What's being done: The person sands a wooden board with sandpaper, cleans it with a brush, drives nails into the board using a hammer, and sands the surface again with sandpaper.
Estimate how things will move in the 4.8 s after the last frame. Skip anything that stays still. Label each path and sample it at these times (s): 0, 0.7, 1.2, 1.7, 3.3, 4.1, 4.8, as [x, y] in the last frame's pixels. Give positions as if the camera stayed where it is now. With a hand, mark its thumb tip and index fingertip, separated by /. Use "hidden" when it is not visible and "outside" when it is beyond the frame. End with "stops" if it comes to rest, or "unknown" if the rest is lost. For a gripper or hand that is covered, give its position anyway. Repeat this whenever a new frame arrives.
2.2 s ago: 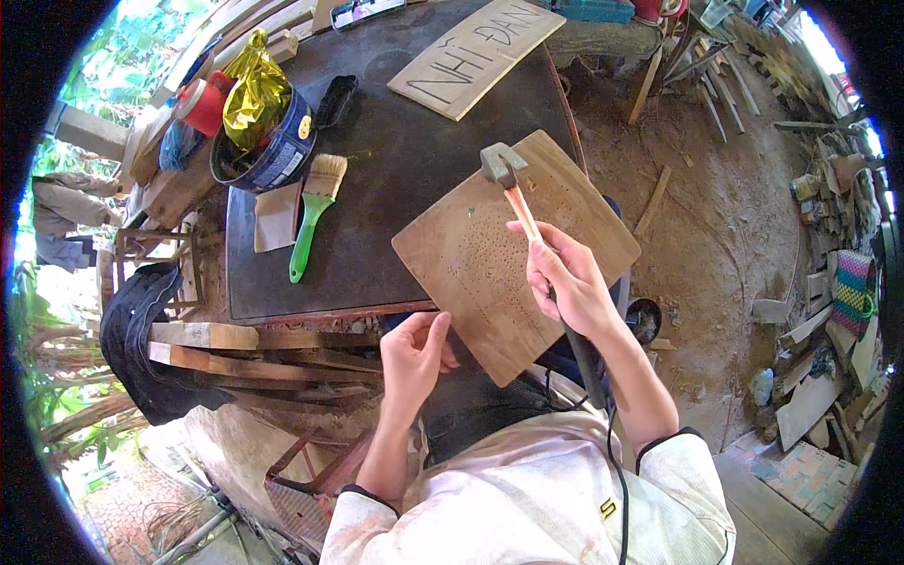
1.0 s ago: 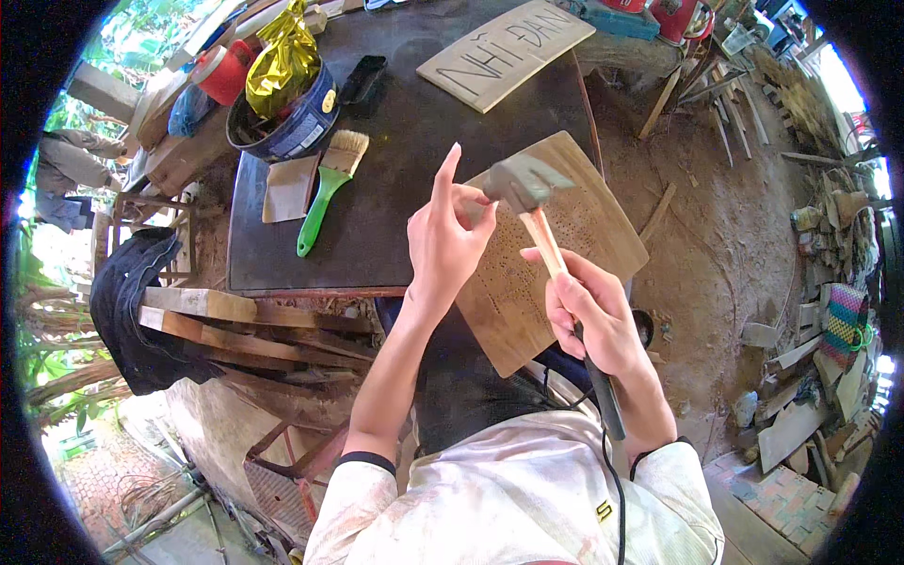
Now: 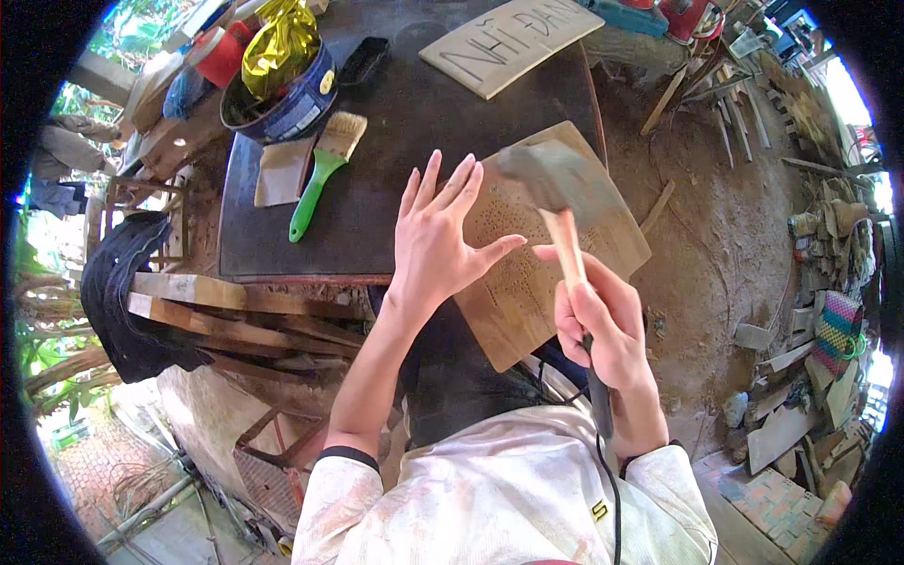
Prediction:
claw hammer: [572, 268] [574, 294] [554, 264] [572, 264] [554, 205] [553, 205] [560, 222]
left hand: [519, 239]/[473, 159] [513, 237]/[475, 165] [510, 235]/[472, 167] [512, 228]/[473, 161] [485, 197]/[490, 163] [477, 198]/[473, 165] [478, 194]/[466, 164]
right hand: [578, 277]/[540, 247] [564, 291]/[528, 259] [556, 279]/[525, 256] [571, 268]/[537, 244] [552, 191]/[525, 184] [551, 190]/[524, 181] unknown

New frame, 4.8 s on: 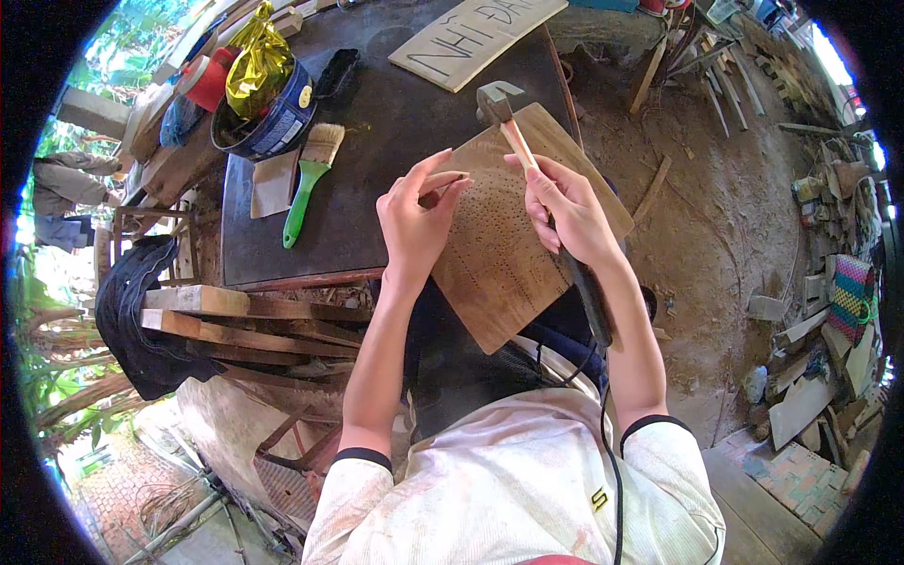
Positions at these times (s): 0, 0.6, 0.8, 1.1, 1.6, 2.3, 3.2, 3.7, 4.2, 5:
claw hammer: [543, 197] [549, 212] [534, 236] [530, 240] [556, 243] [570, 254] [553, 243] [582, 248] [537, 243] [550, 189]
left hand: [463, 181]/[449, 153] [469, 186]/[447, 145] [470, 184]/[442, 140] [472, 186]/[441, 138] [486, 205]/[435, 155] [496, 222]/[436, 159] [494, 224]/[434, 162] [494, 220]/[435, 157] [493, 221]/[434, 158] [484, 199]/[453, 156]

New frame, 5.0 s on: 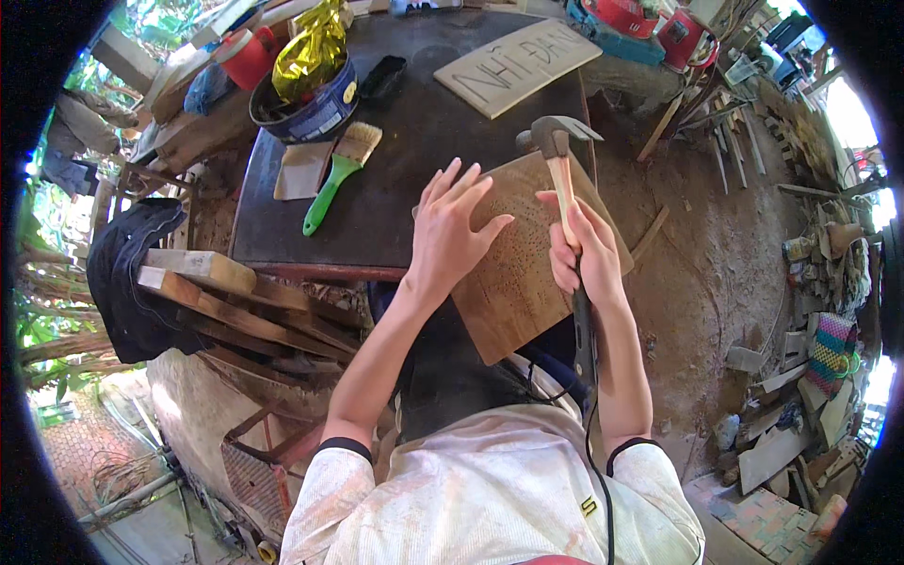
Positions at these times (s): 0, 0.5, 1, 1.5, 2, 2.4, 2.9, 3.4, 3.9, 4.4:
claw hammer: [569, 219] [560, 210] [551, 210] [548, 211] [547, 210] [545, 210] stops
small metal nail: [497, 199] [500, 197] [497, 202] [495, 199] [494, 198] [492, 197] [492, 196] [493, 195] [496, 199] [480, 193]
left hand: [505, 220]/[483, 175] [493, 205]/[494, 194] [491, 205]/[499, 167] [489, 203]/[497, 167] [488, 198]/[496, 176] [490, 201]/[499, 181] [484, 202]/[494, 176] [484, 199]/[491, 174] [483, 203]/[481, 165] [472, 197]/[460, 167]
right hand: [577, 204]/[540, 199] [565, 188]/[531, 184] [549, 194]/[521, 189] [547, 196]/[519, 191] [546, 195]/[519, 190] stops

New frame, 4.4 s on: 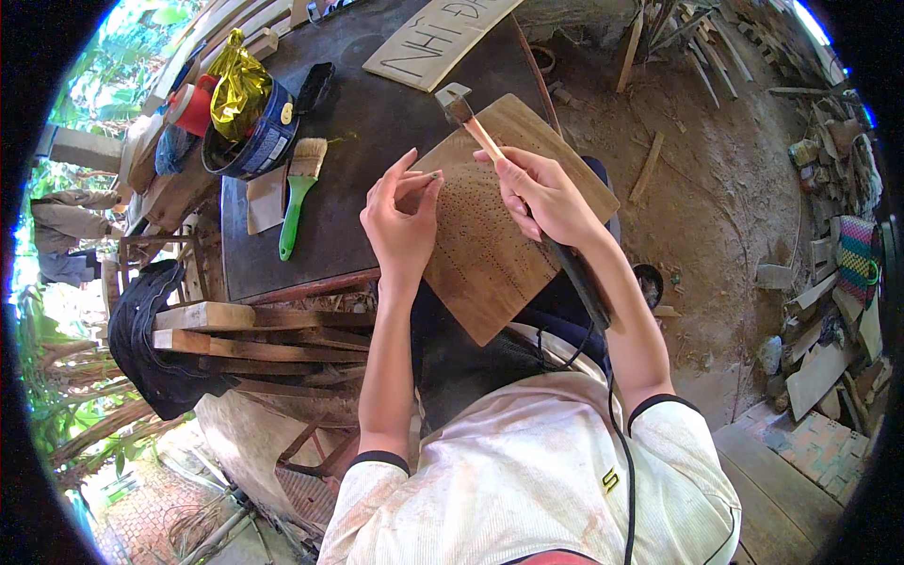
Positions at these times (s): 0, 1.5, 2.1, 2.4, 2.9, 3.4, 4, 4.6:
claw hammer: [507, 167] [543, 170] [514, 224] [509, 221] [520, 234] [502, 228] [513, 235] [518, 239]
left hand: [436, 180]/[415, 153] [440, 179]/[425, 158] [445, 179]/[426, 151] [445, 179]/[426, 154] [478, 212]/[415, 164] [479, 213]/[419, 164] unknown
right hand: [499, 158]/[476, 163] [545, 149]/[506, 148] [516, 218]/[483, 219] [514, 222]/[479, 218] [515, 229]/[481, 219] [503, 231]/[472, 219] [512, 242]/[476, 223] [509, 243]/[479, 229]

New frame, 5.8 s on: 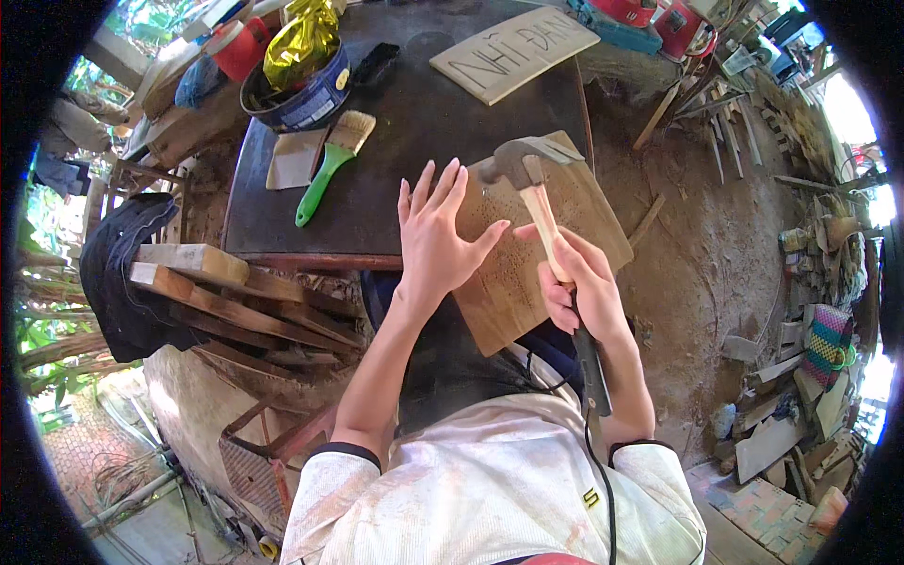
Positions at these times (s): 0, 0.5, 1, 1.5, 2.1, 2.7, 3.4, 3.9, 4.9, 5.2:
claw hammer: [552, 246] [554, 189] [545, 186] [541, 185] [542, 183] [540, 183] [539, 181] [589, 191] [540, 252] [544, 249]
left hand: [503, 225]/[462, 168] [486, 196]/[489, 163] [486, 191]/[493, 182] [483, 193]/[481, 191] [486, 189]/[473, 193] [482, 189]/[475, 181] [473, 186]/[465, 161] [476, 188]/[468, 160] [488, 199]/[468, 155] [505, 224]/[461, 162]
right hand: [557, 234]/[520, 229] [556, 177]/[525, 170] [543, 175]/[517, 168] [538, 175]/[514, 172] [538, 175]/[514, 172] [537, 176]/[513, 173] [537, 175]/[513, 170] [591, 187]/[550, 169] [545, 251]/[510, 241] [551, 247]/[514, 243]

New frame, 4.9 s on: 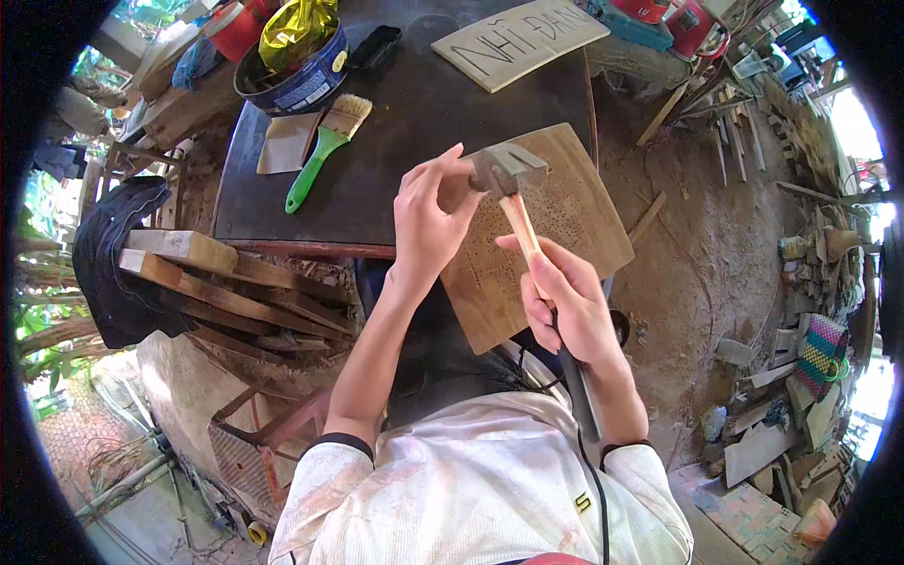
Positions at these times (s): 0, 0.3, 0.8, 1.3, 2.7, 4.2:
claw hammer: [533, 254] [537, 251] [560, 267] [555, 256] [540, 250] [567, 182]
small metal nail: hidden hidden [476, 184] [476, 184] hidden [502, 174]
left hand: [481, 193]/[461, 146] [498, 219]/[453, 153] unknown
right hand: [537, 254]/[501, 240] [544, 251]/[506, 242] [564, 275]/[520, 247] [556, 257]/[514, 239] [549, 256]/[510, 241] [567, 171]/[538, 155]

